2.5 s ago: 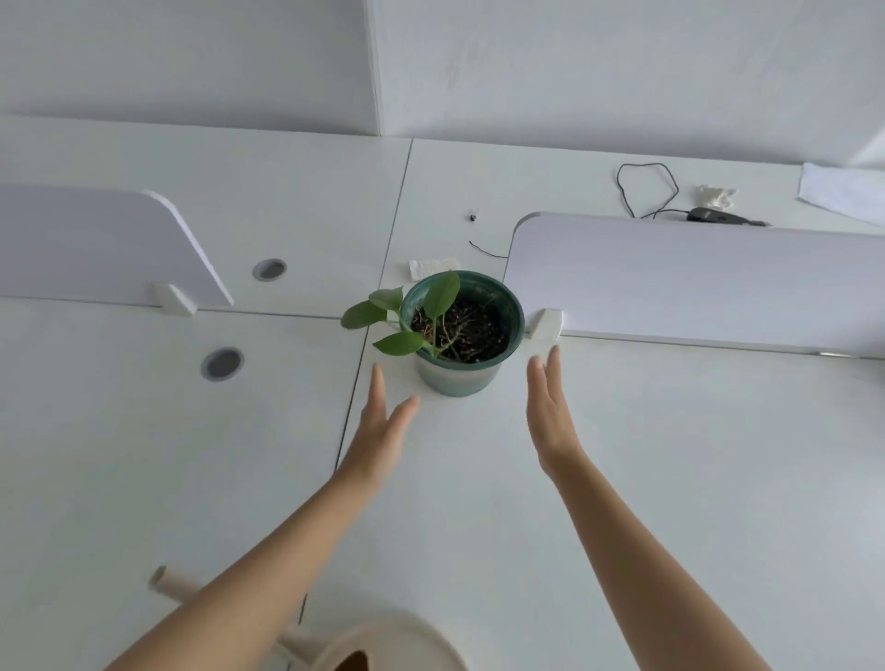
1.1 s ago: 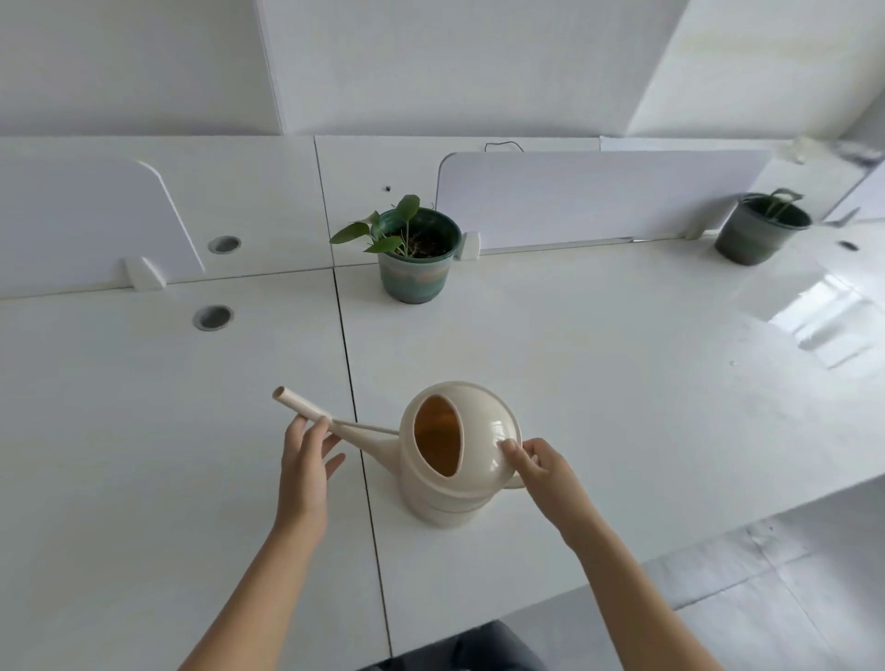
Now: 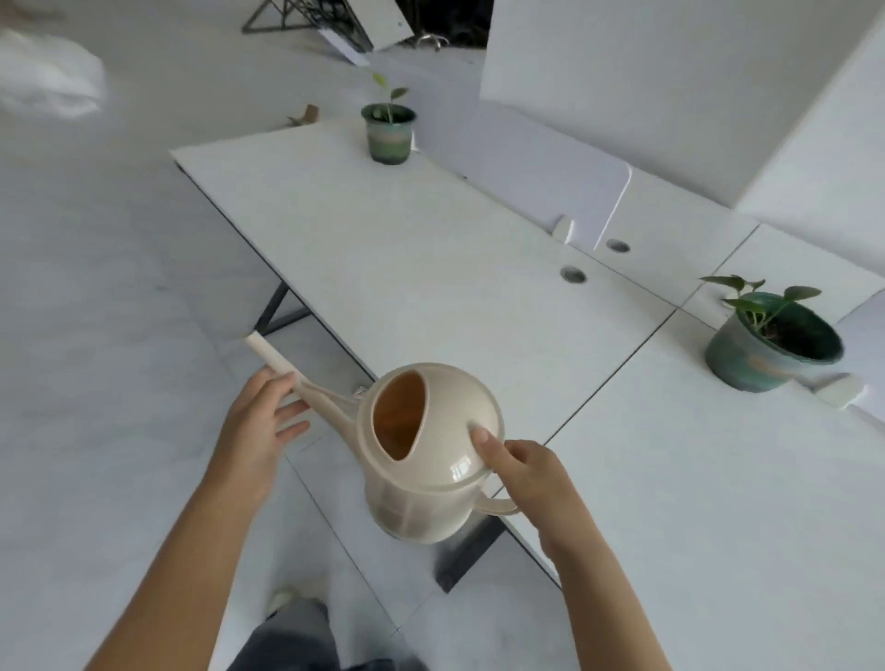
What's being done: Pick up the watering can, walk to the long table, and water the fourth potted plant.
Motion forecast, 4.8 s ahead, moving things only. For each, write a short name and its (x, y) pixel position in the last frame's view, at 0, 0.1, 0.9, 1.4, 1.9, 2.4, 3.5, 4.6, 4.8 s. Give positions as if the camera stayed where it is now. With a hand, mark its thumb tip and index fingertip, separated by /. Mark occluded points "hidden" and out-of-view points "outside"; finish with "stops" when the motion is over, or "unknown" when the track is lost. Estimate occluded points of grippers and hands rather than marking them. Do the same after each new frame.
cream watering can: (426, 450) (391, 448) (222, 293) (225, 225) (239, 159) (271, 148) (333, 167) (387, 185) (399, 182)
left hand: (288, 369)/(301, 355) (241, 376)/(254, 361) (49, 217)/(54, 204) (90, 158)/(84, 149) (134, 96)/(129, 91) (205, 76)/(208, 64) (308, 87)/(319, 83) (367, 111)/(379, 122) (375, 110)/(386, 124)
right hand: (463, 421)/(512, 469) (415, 419)/(465, 464) (179, 221)/(264, 299) (182, 144)/(264, 218) (219, 93)/(252, 136) (231, 75)/(263, 121) (297, 105)/(290, 106) (351, 99)/(332, 88) (361, 90)/(348, 80)

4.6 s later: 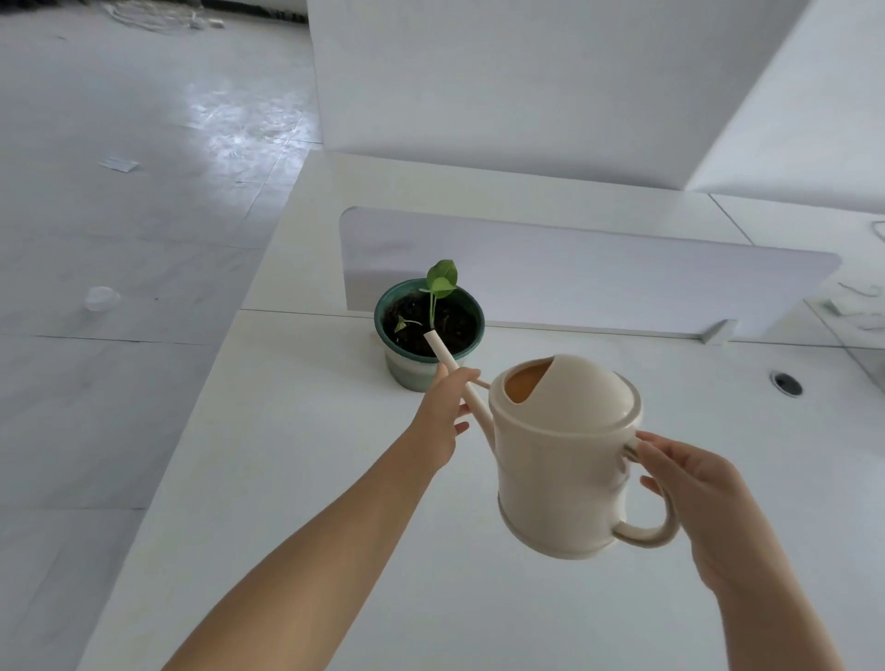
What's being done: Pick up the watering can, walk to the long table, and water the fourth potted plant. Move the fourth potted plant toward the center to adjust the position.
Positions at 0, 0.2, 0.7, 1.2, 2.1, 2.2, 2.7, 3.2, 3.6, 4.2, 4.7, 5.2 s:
cream watering can: (564, 454) (584, 438) (582, 436) (555, 449) (473, 550) (454, 551) (394, 558) (390, 586) stops
left hand: (482, 373)/(456, 358) (495, 363)/(469, 351) (483, 359)/(460, 348) (459, 372)/(440, 354) (336, 521)/(331, 490) (312, 533)/(308, 502) (230, 566)/(237, 525) (345, 378)/(343, 361) (374, 299)/(403, 296) (380, 312)/(373, 308) (387, 317)/(371, 312) (323, 415)/(309, 373)
right hand: (633, 446)/(608, 467) (646, 416)/(630, 423) (638, 417)/(617, 427) (612, 461)/(602, 480) (563, 605)/(582, 634) (545, 599)/(563, 635) (475, 569)/(473, 607) (463, 398)/(467, 378) (457, 339)/(469, 326) (474, 315)/(486, 311) (458, 313)/(465, 307) (489, 409)/(483, 394)

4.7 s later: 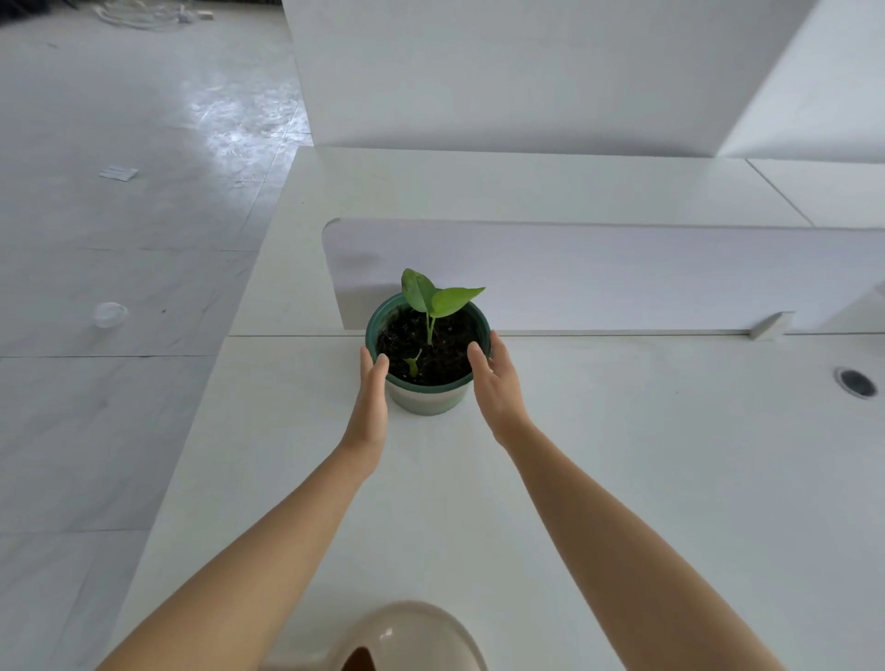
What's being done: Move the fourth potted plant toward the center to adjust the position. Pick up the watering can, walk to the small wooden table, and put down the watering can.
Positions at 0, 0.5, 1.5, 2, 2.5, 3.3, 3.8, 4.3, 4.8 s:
cream watering can: (408, 645) (408, 645) (418, 599) outside outside hidden hidden hidden hidden
left hand: (382, 349)/(367, 338) (288, 525)/(284, 444) outside/(225, 624) (284, 663)/(308, 604) outside unknown
right hand: (465, 339)/(474, 326) (507, 467)/(499, 440) outside outside unknown

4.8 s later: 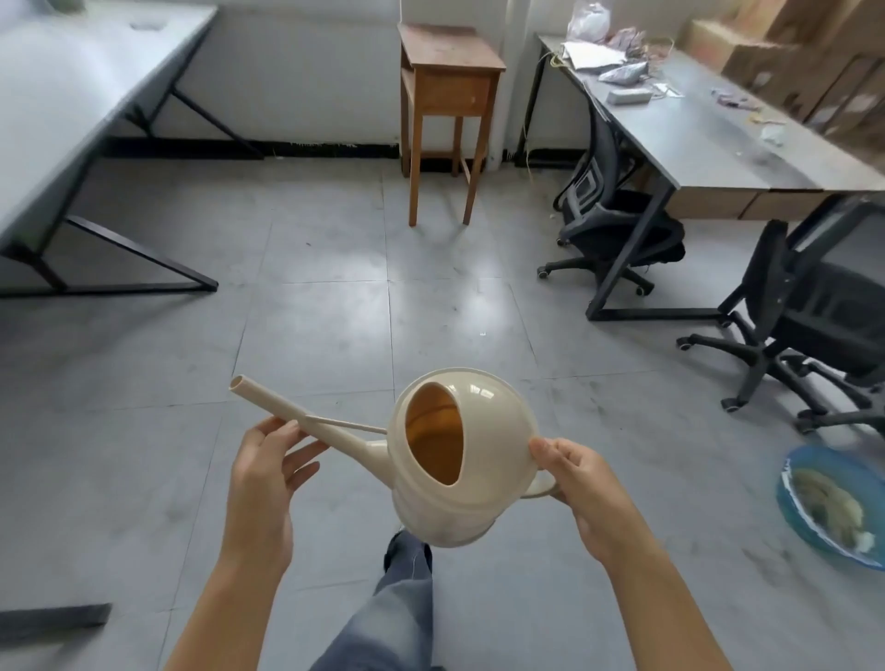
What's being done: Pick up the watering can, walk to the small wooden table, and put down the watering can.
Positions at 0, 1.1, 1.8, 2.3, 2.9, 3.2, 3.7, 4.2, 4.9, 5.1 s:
cream watering can: (460, 455) (505, 147) (476, 67) (487, 50) (490, 34) (476, 13) outside outside (444, 13) (444, 13)
left hand: (291, 419)/(309, 407) (419, 130)/(429, 130) (416, 53)/(421, 60) (432, 38)/(439, 39) (442, 23)/(449, 23) (432, 6)/(438, 5) outside outside (412, 3)/(409, 7) (408, 9)/(405, 14)
right hand: (529, 441)/(512, 459) (538, 124)/(532, 158) (498, 42)/(497, 86) (504, 39)/(504, 54) (505, 23)/(506, 35) (489, 7)/(490, 18) outside/(482, 3) outside outside/(458, 14) (463, 8)/(467, 21)

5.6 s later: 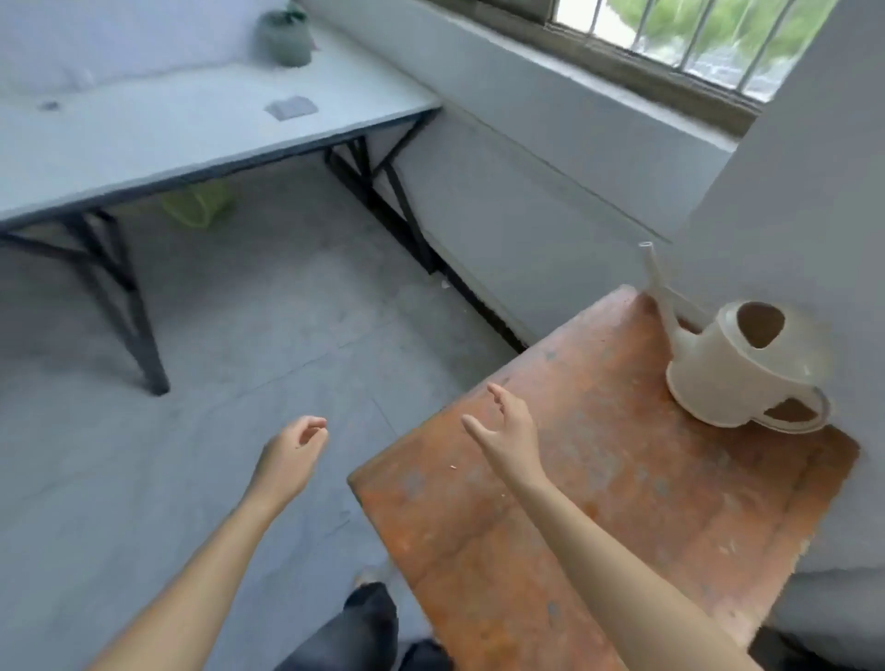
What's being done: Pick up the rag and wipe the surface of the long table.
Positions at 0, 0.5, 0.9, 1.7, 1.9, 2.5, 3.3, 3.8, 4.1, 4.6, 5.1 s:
gray rag: (292, 108) (292, 108) (292, 108) (292, 108) (292, 108) (292, 108) (292, 108) (292, 108) (292, 108) (303, 108) (338, 80)
left hand: (321, 431)/(324, 425) outside/(41, 662) outside outside outside (106, 220)/(113, 220) (275, 156)/(280, 156) (281, 106)/(286, 107) (267, 110)/(272, 111) (276, 96)/(275, 109) (293, 106)/(283, 123)
right hand: (462, 414)/(487, 382) (242, 554)/(274, 512) (117, 618)/(159, 591) (72, 385)/(101, 380) (103, 360)/(129, 359) (191, 242)/(209, 245) (328, 151)/(337, 154) (335, 123)/(340, 126) (319, 114)/(323, 116) (311, 110)/(311, 112) (338, 74)/(343, 82)

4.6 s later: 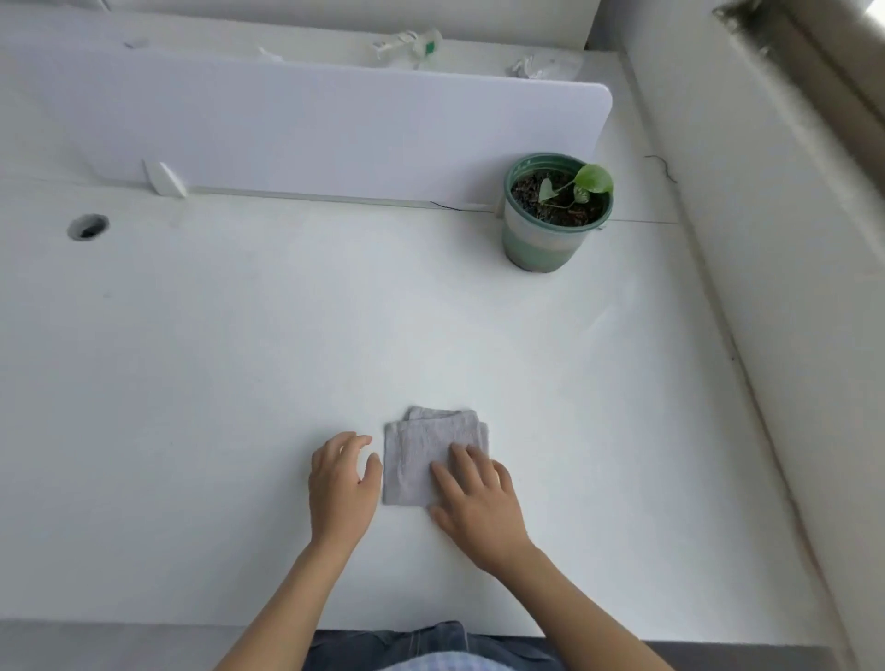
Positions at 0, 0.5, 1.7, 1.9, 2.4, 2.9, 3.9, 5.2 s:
gray rag: (434, 455) (565, 340) (410, 293) (467, 346) (549, 334) (519, 444) (464, 533) outside
left hand: (372, 455)/(370, 448) (419, 430)/(391, 428) (412, 430)/(378, 410) (411, 429)/(378, 410) (421, 431)/(394, 421) (417, 430)/(385, 403) outside outside
right hand: (434, 514)/(443, 480) (569, 350)/(572, 347) (398, 326)/(395, 314) (464, 377)/(452, 363) (523, 360)/(523, 350) (509, 473)/(498, 465) (468, 541)/(445, 502) outside

